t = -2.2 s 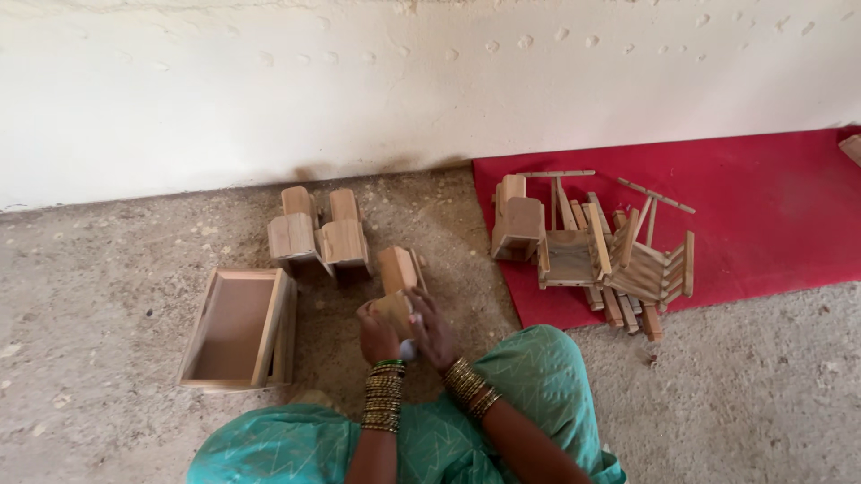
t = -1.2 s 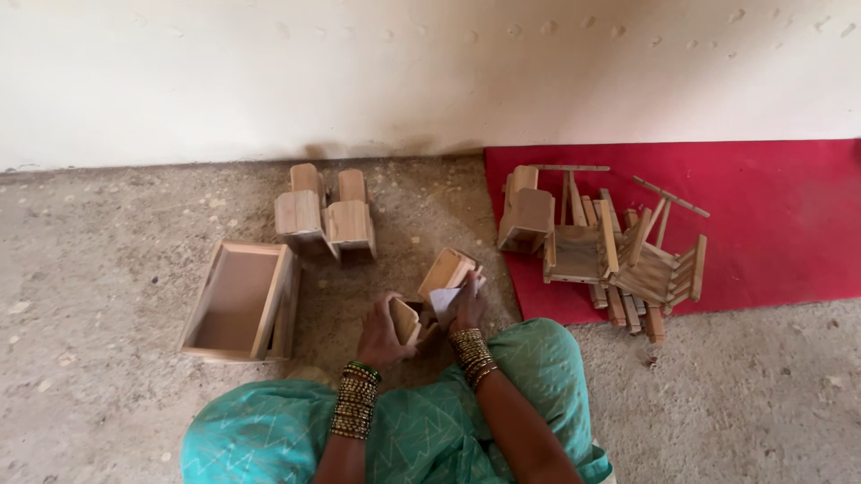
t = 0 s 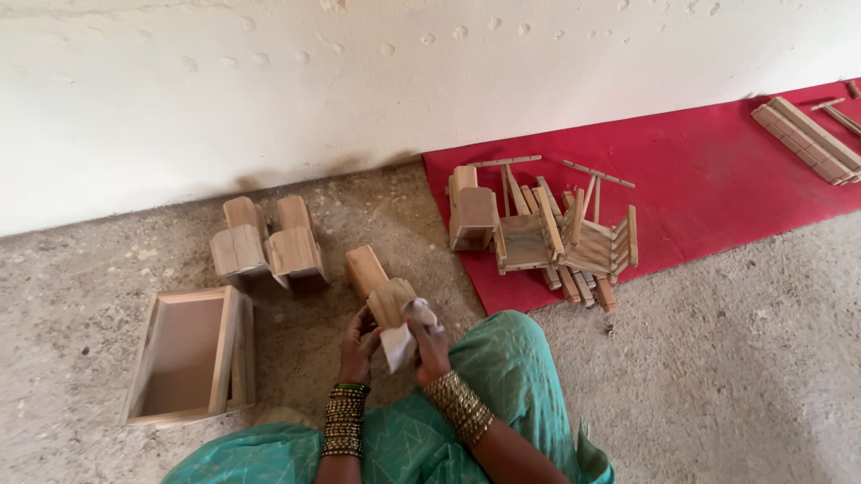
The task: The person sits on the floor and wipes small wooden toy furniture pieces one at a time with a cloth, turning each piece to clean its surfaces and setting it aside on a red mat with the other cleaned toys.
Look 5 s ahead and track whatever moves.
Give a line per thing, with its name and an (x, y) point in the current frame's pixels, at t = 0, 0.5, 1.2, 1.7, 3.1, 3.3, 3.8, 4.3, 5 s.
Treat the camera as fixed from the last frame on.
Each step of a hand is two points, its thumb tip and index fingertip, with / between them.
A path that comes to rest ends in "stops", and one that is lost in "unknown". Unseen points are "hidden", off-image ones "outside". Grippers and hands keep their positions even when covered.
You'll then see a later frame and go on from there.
small white cloth: (401, 339) (461, 284) (534, 154) (515, 194) (353, 276) (392, 281) (365, 334) (377, 327) (395, 316)
wooden toy truck with dark-grained roof: (381, 289) (432, 223) (512, 139) (512, 168) stops
light wooden toy truck: (295, 243) (295, 243) (295, 243) (295, 243) (342, 285) (350, 284) (331, 286) (379, 306) (362, 295)
left hand: (384, 325)/(376, 297) (383, 325)/(374, 300) (392, 333)/(388, 311) (393, 332)/(393, 314) (385, 311)/(334, 267) (384, 293)/(326, 265) (345, 293)/(292, 285) (366, 356)/(346, 306) (367, 327)/(336, 290)
right hand: (411, 314)/(411, 307) (480, 257)/(473, 251) (548, 127)/(542, 123) (518, 181)/(519, 178) (357, 288)/(350, 270) (373, 280)/(371, 273) (366, 316)/(356, 310) (356, 328)/(352, 306) (399, 276)/(391, 271)

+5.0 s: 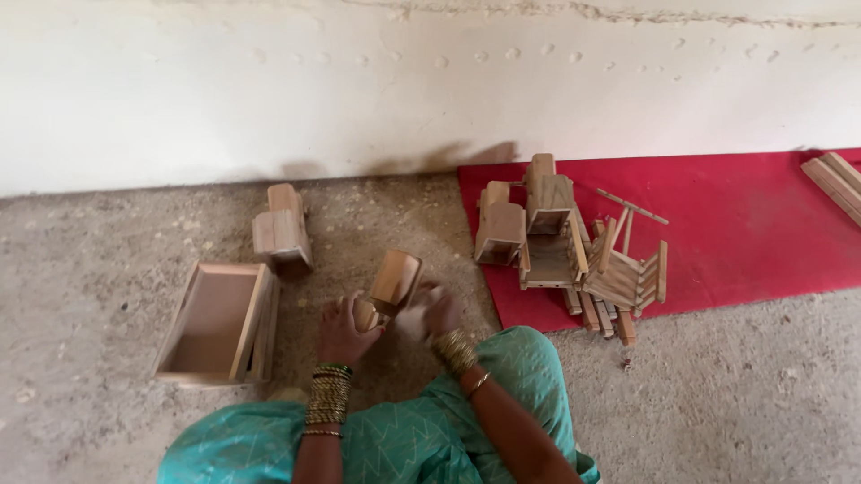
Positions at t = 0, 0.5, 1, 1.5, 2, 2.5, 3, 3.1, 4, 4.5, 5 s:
small white cloth: (413, 319) (408, 323) (441, 278) (453, 264) (451, 275) (434, 281) (393, 289) (404, 280) hidden hidden (447, 282)
light wooden toy truck: (383, 293) (390, 296) (439, 234) (448, 211) stops
light wooden toy truck: (281, 229) (281, 229) (281, 229) (281, 229) (284, 219) (327, 251) (372, 289) (374, 289) (358, 292) (388, 320) (394, 329)
left hand: (384, 325)/(360, 285) (369, 306)/(357, 282) (407, 323)/(387, 288) (388, 314)/(369, 287) (295, 240)/(282, 196) (363, 262)/(326, 224) (403, 325)/(367, 274) (395, 304)/(364, 281) (331, 303)/(317, 293) (360, 316)/(357, 299) (361, 330)/(363, 307)
right hand: (422, 280)/(415, 274) (382, 325)/(411, 302) (446, 239)/(454, 229) (464, 248)/(460, 231) (434, 262)/(449, 257) (431, 259)/(436, 249) (388, 291)/(395, 270) (396, 279)/(396, 274) (392, 336)/(375, 301) (407, 295)/(401, 279) (447, 262)/(441, 258)

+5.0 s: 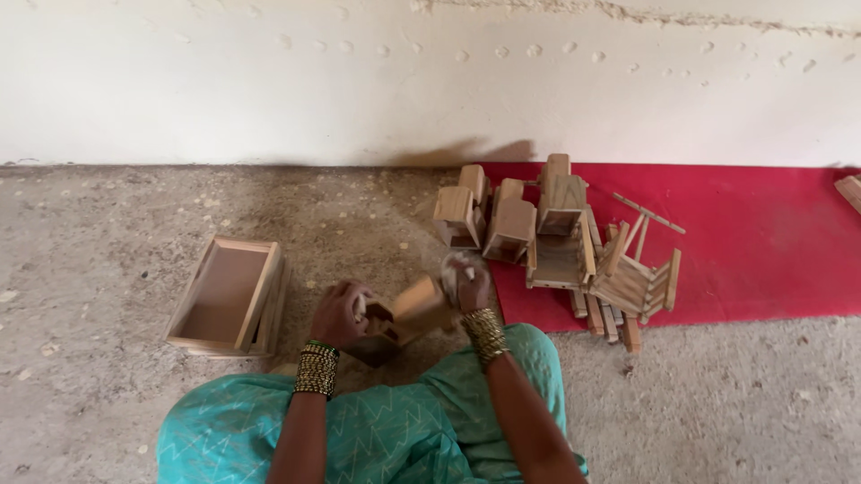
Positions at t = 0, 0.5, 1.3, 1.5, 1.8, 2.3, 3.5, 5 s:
small white cloth: (453, 276) (414, 303) (433, 311) (469, 299) (507, 287) (517, 275) (392, 234) (377, 279)
light wooden toy truck: (397, 317) (381, 276) (408, 275) (444, 263) (468, 265) stops
shallow wooden tray: (223, 293) (223, 293) (223, 293) (223, 293) (225, 288) (285, 262) (390, 309) (363, 252)
left hand: (366, 316)/(369, 293) (397, 296)/(372, 272) (405, 302)/(389, 270) (352, 284)/(329, 259) (264, 294)/(247, 287) (296, 279)/(288, 277) (373, 301)/(378, 311) (296, 289)/(264, 287)
right hand: (455, 256)/(449, 251) (404, 306)/(410, 286) (437, 287)/(430, 288) (474, 274)/(466, 274) (505, 258)/(504, 257) (519, 258)/(518, 254) (396, 247)/(409, 227) (377, 282)/(383, 269)

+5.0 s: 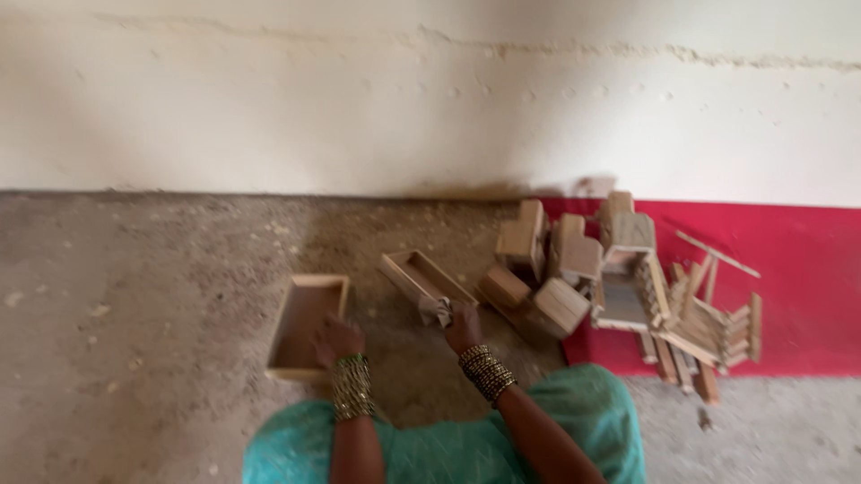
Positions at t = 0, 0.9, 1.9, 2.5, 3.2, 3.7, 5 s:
small white cloth: (436, 311) (468, 311) (476, 265) (432, 381) (462, 367) (466, 360) (456, 376)
shallow wooden tray: (428, 284) (438, 255) stops
shallow wooden tray: (308, 327) (350, 285) (456, 332) (397, 335) (441, 330) (422, 253) (423, 246)
left hand: (358, 317)/(328, 314) (347, 305)/(346, 301) (432, 335)/(429, 313) (397, 334)/(391, 316) (432, 369)/(438, 351) (417, 278)/(421, 267) (412, 272)/(418, 268)
right hand: (435, 314)/(442, 301) (460, 306)/(463, 293) (477, 269)/(482, 253) (429, 398)/(420, 379) (462, 372)/(456, 358) (463, 365)/(457, 351) (449, 383)/(444, 369)

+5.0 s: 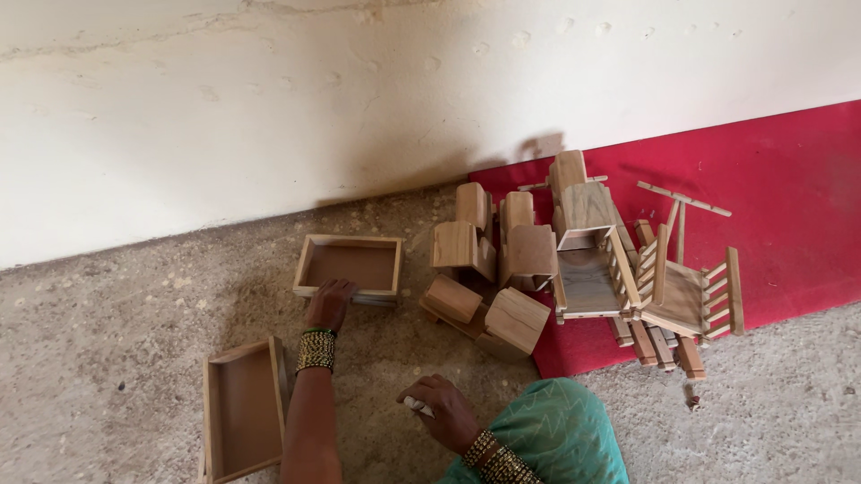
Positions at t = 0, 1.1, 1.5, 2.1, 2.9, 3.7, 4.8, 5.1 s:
small white cloth: (418, 405) (420, 402) (418, 389) (421, 369) (379, 402) (418, 358) (393, 414) (393, 417)
shallow wooden tray: (245, 410) (245, 410) (243, 415) (233, 377) (355, 384) (323, 410) (343, 257) (346, 257)
left hand: (350, 289)/(357, 282) (357, 282)/(367, 273) (289, 342)/(256, 335) (238, 340)/(219, 344) (319, 380)/(339, 358) (260, 404)/(285, 363) (374, 279)/(381, 269) (378, 279)/(385, 267)
right hand: (412, 414)/(402, 401) (413, 411)/(403, 399) (411, 394)/(406, 387) (413, 374)/(408, 364) (358, 425)/(376, 364) (416, 362)/(415, 361) (393, 413)/(394, 403) (394, 415)/(395, 404)

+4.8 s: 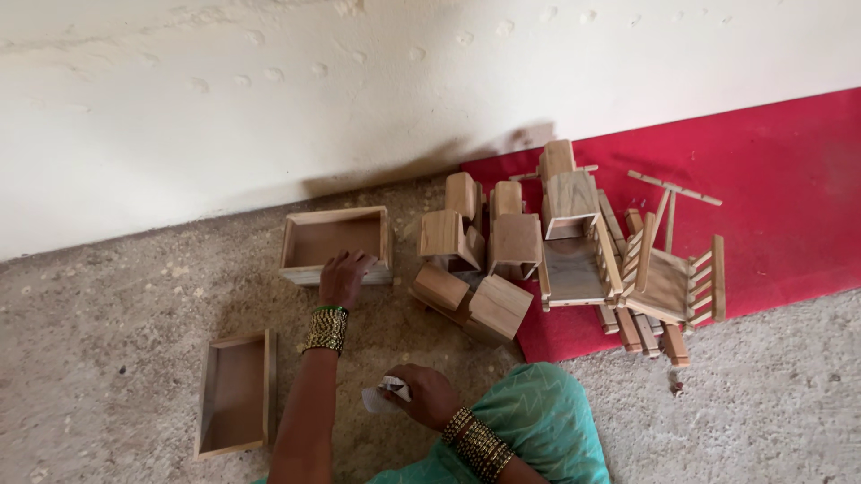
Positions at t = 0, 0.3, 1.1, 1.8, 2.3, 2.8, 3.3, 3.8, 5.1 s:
small white cloth: (385, 395) (385, 398) (412, 374) (386, 391) (445, 309) (446, 320) (414, 350) (409, 365) (414, 365)
shallow wooden tray: (235, 394) (235, 394) (229, 396) (356, 356) (378, 385) (262, 352) (325, 235) stops
left hand: (369, 266)/(376, 256) (372, 266)/(379, 254) (268, 357)/(244, 363) (353, 347)/(376, 342) (334, 352)/(362, 340) (300, 332)/(290, 318) (342, 246)/(348, 238) (343, 252)/(350, 240) (269, 236)/(281, 256)
right hand: (385, 394)/(387, 385) (386, 396)/(388, 386) (416, 374)/(409, 379) (367, 393)/(375, 349) (447, 295)/(435, 289) (442, 328)/(441, 326) (416, 357)/(415, 346) (410, 373)/(411, 360) (413, 373)/(415, 361)

